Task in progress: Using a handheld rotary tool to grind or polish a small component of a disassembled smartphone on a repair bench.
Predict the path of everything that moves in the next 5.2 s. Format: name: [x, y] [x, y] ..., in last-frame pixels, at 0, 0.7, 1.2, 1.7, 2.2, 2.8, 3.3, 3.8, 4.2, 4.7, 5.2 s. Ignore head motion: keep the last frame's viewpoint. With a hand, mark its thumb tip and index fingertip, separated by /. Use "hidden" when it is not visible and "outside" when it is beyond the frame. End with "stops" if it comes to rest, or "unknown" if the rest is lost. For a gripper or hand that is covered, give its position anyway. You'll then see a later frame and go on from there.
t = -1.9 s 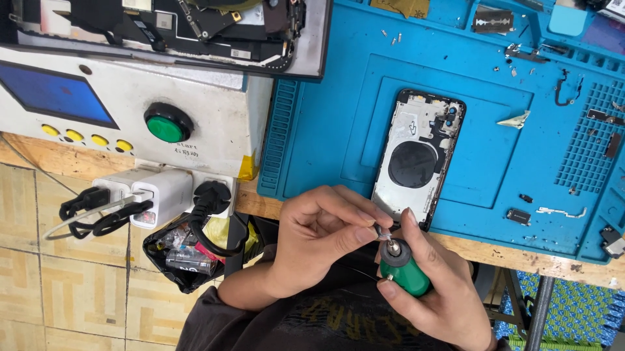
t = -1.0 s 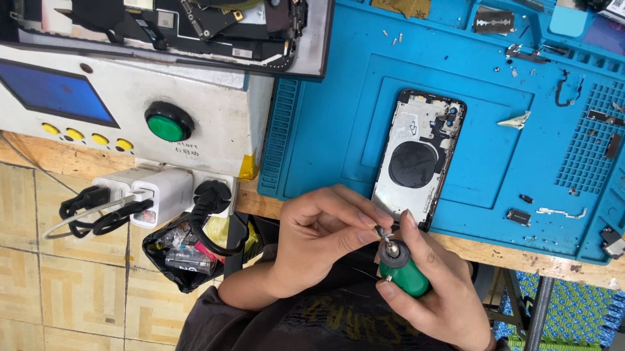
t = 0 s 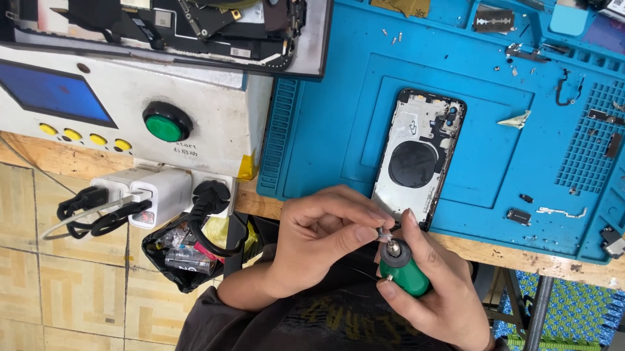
left hand: [370, 232]/[375, 223] [375, 239]/[378, 221] [378, 242]/[384, 223] [377, 240]/[385, 223] [374, 239]/[383, 221] [374, 239]/[381, 221] [373, 240]/[380, 222] [375, 241]/[378, 226] [375, 242]/[378, 226] [378, 244]/[375, 229] [372, 239]/[364, 217]
right hand: [383, 281]/[407, 214] [384, 284]/[408, 215] [384, 282]/[408, 213] [385, 280]/[410, 211] [386, 281]/[412, 213] [383, 281]/[411, 213] [384, 281]/[412, 212] [386, 281]/[413, 211] [385, 280]/[412, 212] [392, 285]/[422, 211] [386, 282]/[413, 210]

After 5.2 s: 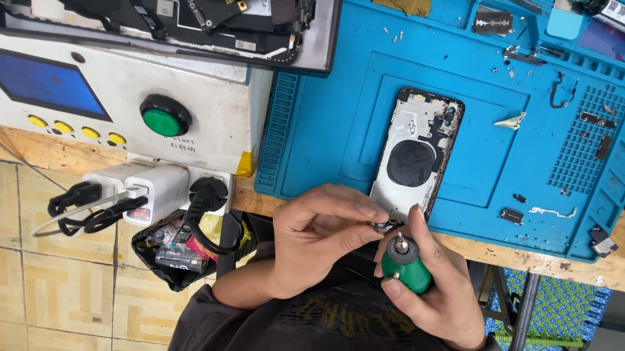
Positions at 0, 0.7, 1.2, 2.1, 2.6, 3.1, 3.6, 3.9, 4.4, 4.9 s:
green rotary tool: [407, 270] [405, 269] [404, 270] [427, 324] outside [316, 258] [291, 255] [294, 263] [313, 246] [313, 246]
small dark metal phone component: [384, 226] [386, 226] [386, 228] [405, 289] [402, 326] [408, 315] [413, 300] [459, 327] outside outside
left hand: [375, 236]/[367, 214] [373, 235]/[365, 217] [372, 236]/[364, 217] [397, 294]/[389, 275] [390, 333]/[389, 313] [397, 324]/[391, 293] [400, 308]/[396, 283] [450, 335]/[449, 307] unknown
right hand: [386, 279]/[414, 208] [383, 278]/[411, 207] [382, 278]/[409, 208] outside outside [338, 334]/[310, 303] [306, 307]/[292, 284] [314, 321]/[301, 290] outside outside

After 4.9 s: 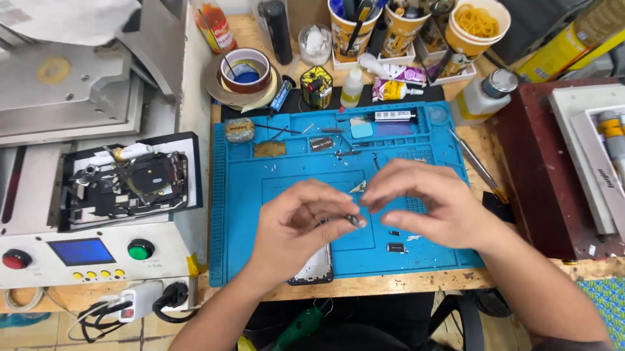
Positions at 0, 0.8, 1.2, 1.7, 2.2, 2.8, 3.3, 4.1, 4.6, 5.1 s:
small dark metal phone component: [353, 220] [364, 199] [361, 189] [364, 197] [364, 199] [368, 190] [366, 204] [368, 201] [366, 204] [360, 200]
left hand: [353, 229]/[350, 198] [358, 201]/[362, 183] [357, 196]/[359, 185] [365, 203]/[361, 192] [360, 201]/[358, 193] [325, 187]/[317, 171] [360, 210]/[357, 194] [360, 212]/[358, 195] [357, 208]/[362, 199] [356, 208]/[355, 197]
right hand: [378, 216]/[365, 197] [370, 202]/[367, 190] [368, 191]/[363, 177] [368, 193]/[352, 177] [368, 207]/[355, 193] [368, 204]/[367, 183] [368, 218]/[366, 199] [379, 210]/[369, 195] [373, 214]/[367, 196] [369, 208]/[365, 197]

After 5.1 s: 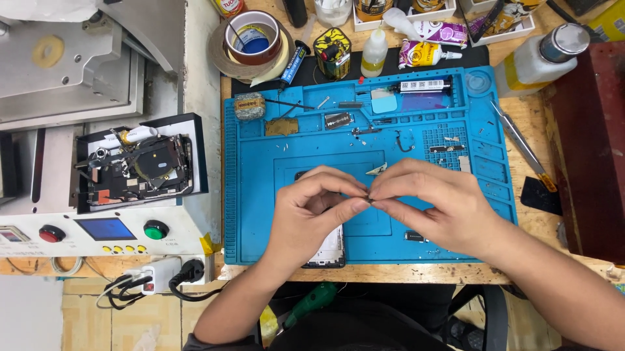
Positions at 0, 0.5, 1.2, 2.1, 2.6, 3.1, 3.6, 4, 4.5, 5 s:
small dark metal phone component: [368, 198] [368, 200] [366, 204] [377, 203] [380, 216] [379, 199] [370, 193] [369, 199] [372, 203] [375, 207]
left hand: [363, 207]/[362, 194] [359, 194]/[366, 192] [357, 190]/[367, 192] [375, 217]/[369, 194] [373, 213]/[375, 208] [377, 219]/[363, 179] [363, 202]/[364, 185] [359, 197]/[366, 190] [370, 214]/[367, 191] [369, 220]/[362, 195]
right hand: [379, 207]/[374, 196] [380, 203]/[369, 196] [375, 208]/[363, 201] [382, 201]/[372, 197] [379, 207]/[366, 211] [383, 190]/[371, 191] [380, 191]/[371, 187] [376, 202]/[367, 188] [380, 210]/[370, 185] [381, 214]/[373, 194]

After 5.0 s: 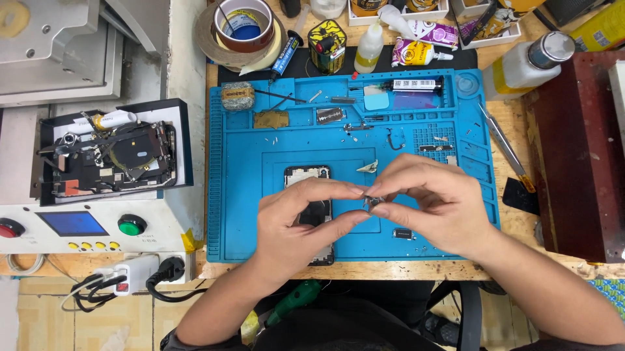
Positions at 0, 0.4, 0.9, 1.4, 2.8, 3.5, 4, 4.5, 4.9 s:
small dark metal phone component: [373, 203] [370, 213] [370, 215] [375, 209] [375, 209] [376, 208] [373, 211] stops
left hand: [366, 216]/[362, 189] [368, 219]/[367, 206] [367, 223]/[367, 213] [367, 218]/[366, 203] [365, 208]/[367, 200] [363, 207]/[365, 201] [369, 214]/[368, 201] [370, 218]/[367, 203] [364, 217]/[364, 204]
right hand: [377, 210]/[371, 189] [374, 211]/[369, 200] [376, 214]/[373, 209] [379, 219]/[376, 197] [373, 219]/[373, 196] [374, 218]/[373, 198] [379, 214]/[364, 208] stops

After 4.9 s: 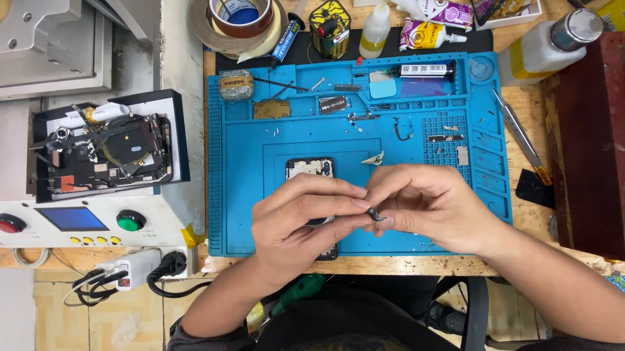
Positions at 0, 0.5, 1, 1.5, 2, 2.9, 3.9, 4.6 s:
small dark metal phone component: [374, 214] [376, 214] [378, 225] [381, 222] [372, 216] [389, 165] [383, 209] [367, 219]
left hand: [366, 216]/[365, 203] [372, 225]/[369, 204] [376, 237]/[373, 225] [370, 223]/[375, 217] [372, 210]/[375, 202] [348, 180]/[349, 163] [364, 220]/[365, 191] [370, 234]/[360, 209]
right hand: [377, 221]/[362, 205] [380, 218]/[374, 199] [382, 227]/[378, 211] [386, 221]/[381, 211] [372, 216]/[370, 207] [390, 164]/[391, 153] [379, 211]/[382, 198] [373, 222]/[361, 214]

